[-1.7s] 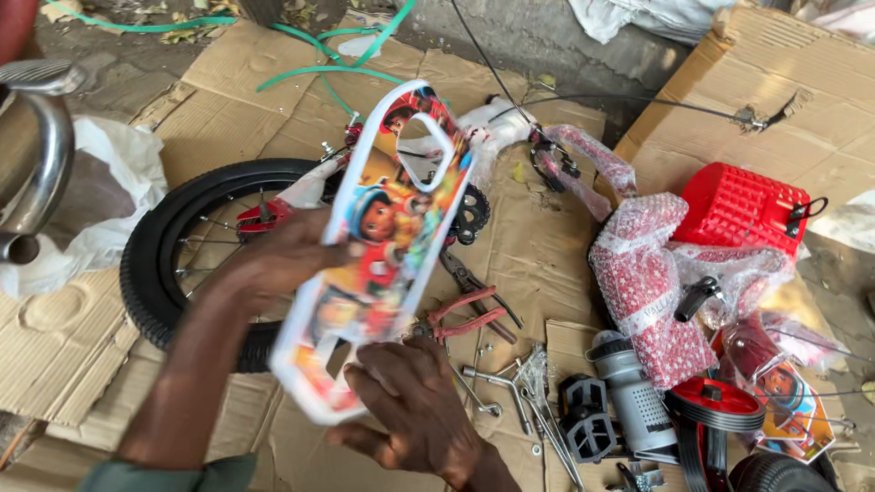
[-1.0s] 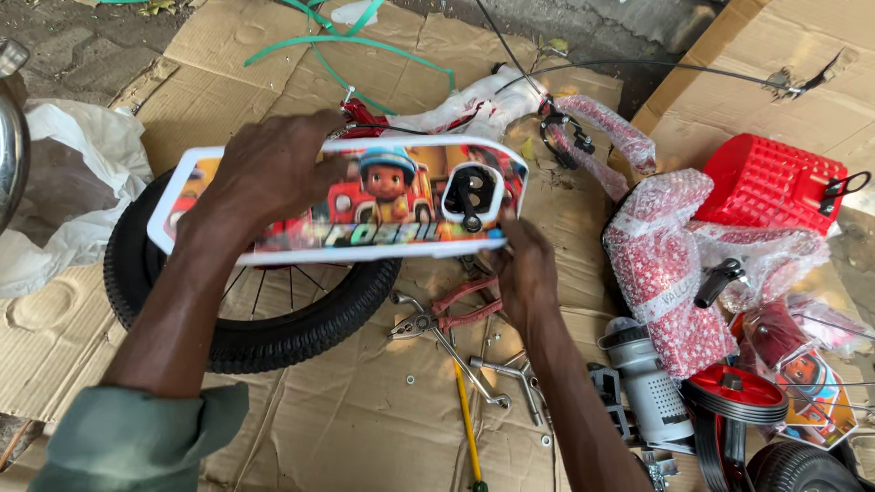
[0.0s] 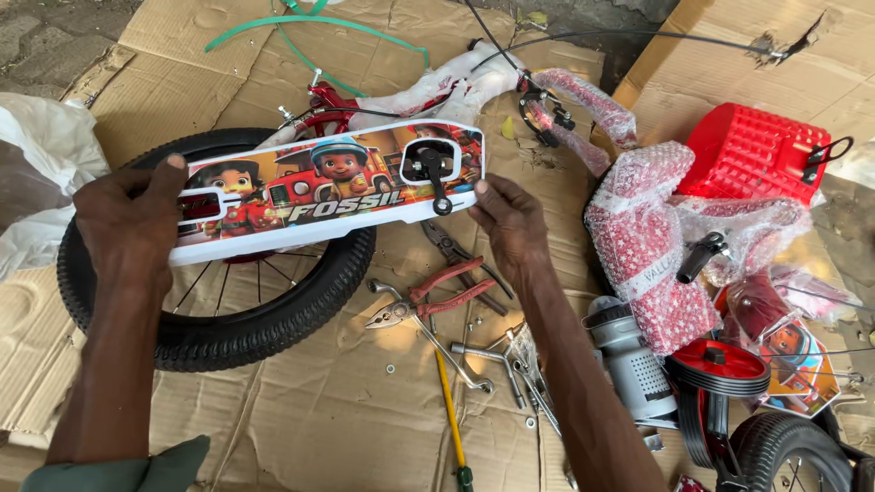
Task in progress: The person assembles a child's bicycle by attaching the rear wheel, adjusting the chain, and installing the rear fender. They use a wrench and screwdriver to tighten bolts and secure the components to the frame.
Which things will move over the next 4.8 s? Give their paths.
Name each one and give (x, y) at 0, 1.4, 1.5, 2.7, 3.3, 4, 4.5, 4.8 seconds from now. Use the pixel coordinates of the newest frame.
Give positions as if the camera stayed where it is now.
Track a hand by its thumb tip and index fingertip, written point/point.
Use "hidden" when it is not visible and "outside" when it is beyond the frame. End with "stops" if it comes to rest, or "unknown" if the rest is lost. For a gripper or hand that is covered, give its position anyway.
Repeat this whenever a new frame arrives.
white cartoon-printed chain guard: (321, 189) (305, 197) (307, 198) (298, 196) (306, 197) (301, 204) stops
small silver screw: hidden hidden hidden (419, 365) (464, 233) (451, 216) stops
left hand: (179, 161)/(166, 178) (433, 234)/(441, 185) (431, 231)/(443, 184) (432, 220)/(435, 176) (444, 221)/(439, 182) (440, 227)/(438, 183) (435, 229)/(438, 183) (432, 233)/(439, 183)
right hand: (484, 187)/(479, 180) (402, 377)/(395, 369) (398, 374)/(397, 368) (429, 368)/(422, 361) (468, 240)/(469, 226) (457, 220)/(457, 213) (456, 215)/(457, 209) (456, 218)/(455, 217)

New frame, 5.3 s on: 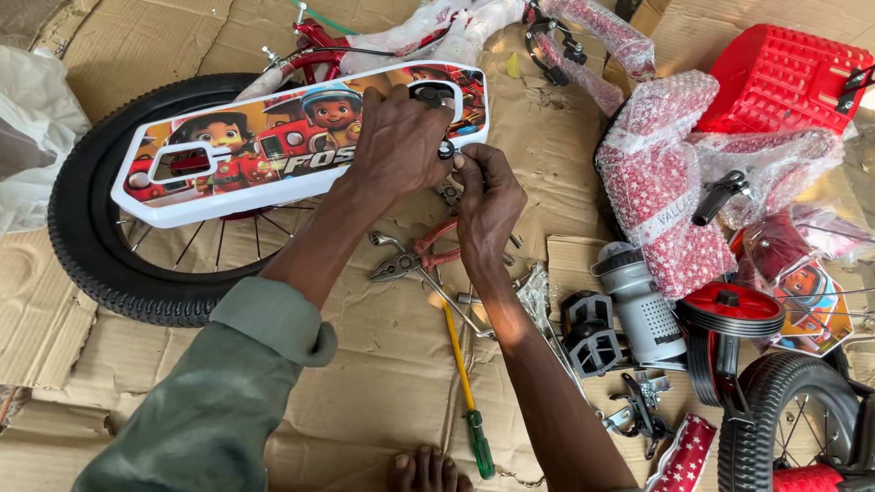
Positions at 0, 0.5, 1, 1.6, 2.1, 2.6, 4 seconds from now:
small silver screw: (455, 154) (457, 161) (455, 157) (458, 161) (463, 184) (457, 176) (468, 159)
right hand: (462, 160)/(462, 155) (465, 154)/(464, 158) (457, 160)/(460, 154) (459, 167)/(463, 159) (471, 193)/(471, 176) (460, 184)/(461, 172) (469, 164)/(470, 154)

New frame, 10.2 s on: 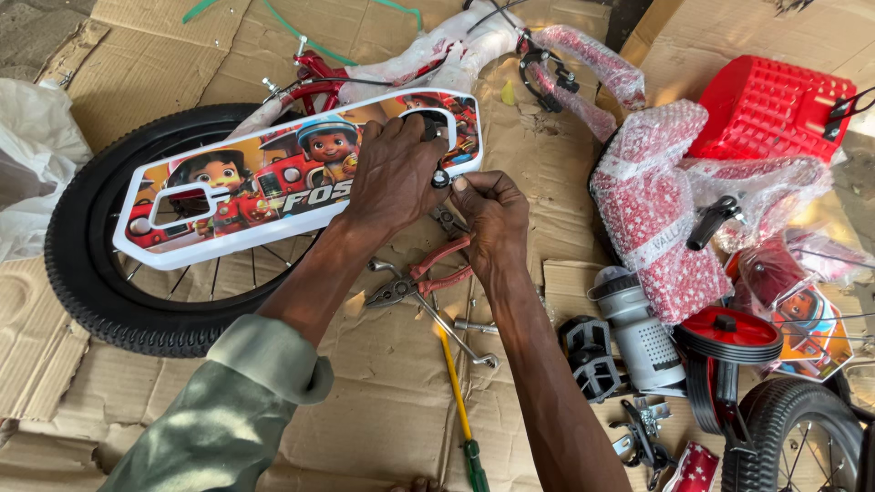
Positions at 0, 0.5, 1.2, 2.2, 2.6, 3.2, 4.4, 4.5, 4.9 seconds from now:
yellow screwdriver with green handle: (457, 391) (457, 391) (457, 391) (457, 391) (457, 391) (457, 391) (457, 391) (448, 388) (507, 404)
left hand: (441, 195)/(438, 155) (440, 193)/(440, 154) (441, 187)/(436, 158) (423, 197)/(436, 157) (432, 196)/(440, 152) (448, 191)/(438, 157) (447, 200)/(431, 149) (452, 196)/(431, 150) (444, 189)/(430, 151)
right hand: (456, 181)/(463, 181) (456, 182)/(458, 178) (457, 183)/(461, 183) (453, 190)/(455, 186) (456, 176)/(463, 178) (452, 185)/(476, 163) (468, 381)/(473, 371) (455, 432)/(466, 405) (542, 453)/(538, 432)

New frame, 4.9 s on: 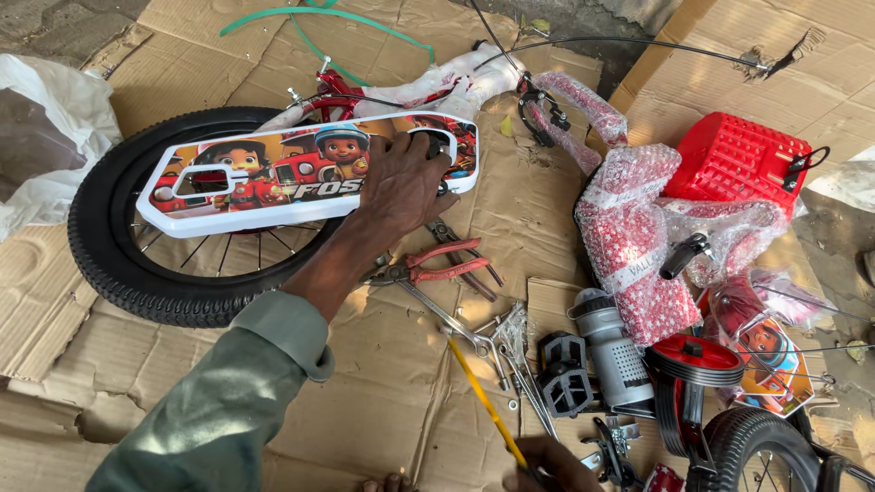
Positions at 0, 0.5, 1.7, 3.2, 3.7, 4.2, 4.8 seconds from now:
yellow screwdriver with green handle: (492, 413) (541, 325) (528, 310) (527, 310) (529, 308) (525, 305) (520, 311)
right hand: (523, 467)/(520, 447) (554, 401)/(571, 361) (556, 369)/(558, 340) (560, 376)/(557, 355) (563, 373)/(559, 365) (554, 363)/(553, 344) (571, 360)/(532, 358)

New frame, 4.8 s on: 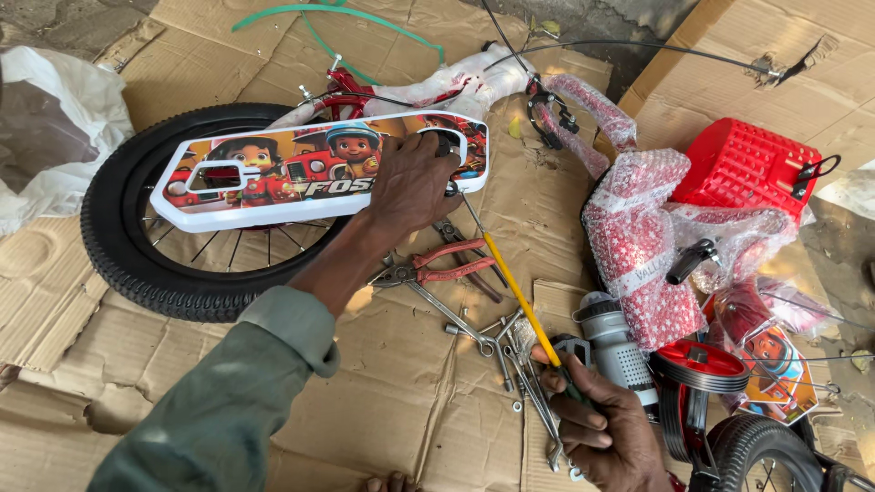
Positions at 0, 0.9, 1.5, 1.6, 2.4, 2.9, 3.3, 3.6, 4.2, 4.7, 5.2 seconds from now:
white cartoon-printed chain guard: (320, 169) (337, 164) (363, 161) (361, 166) (356, 208) (398, 181) (402, 166) (396, 157) (348, 179) (333, 180) (339, 171)
red bicycle frame with rear wheel: (324, 123) (324, 123) (337, 117) (335, 121) (346, 141) (366, 117) (436, 126) (397, 103) (387, 105) (388, 106) (395, 94)
yellow screwdriver with green handle: (528, 309) (444, 375) stops
red-handled pliers: (432, 267) (432, 267) (432, 267) (432, 267) (432, 267) (432, 267) (432, 267) (432, 267) (432, 267) (434, 265) (539, 214)
left hand: (457, 203)/(454, 166) (173, 95)/(192, 126) (239, 109)/(228, 143) (238, 111)/(233, 134) (302, 164)/(278, 187) (333, 182)/(259, 138) (352, 207)/(294, 150) (344, 175)/(275, 89) (459, 142)/(456, 137) (428, 169)/(433, 149) (411, 174)/(428, 140)
right hand: (579, 360)/(539, 356) (479, 302)/(484, 294) (469, 299)/(465, 294) (491, 261)/(485, 260) (483, 137)/(477, 147) (495, 83)/(497, 58) (547, 92)/(537, 75) (520, 79)/(512, 72) (521, 76)/(515, 69) (450, 282)/(453, 234) (551, 241)/(539, 208)

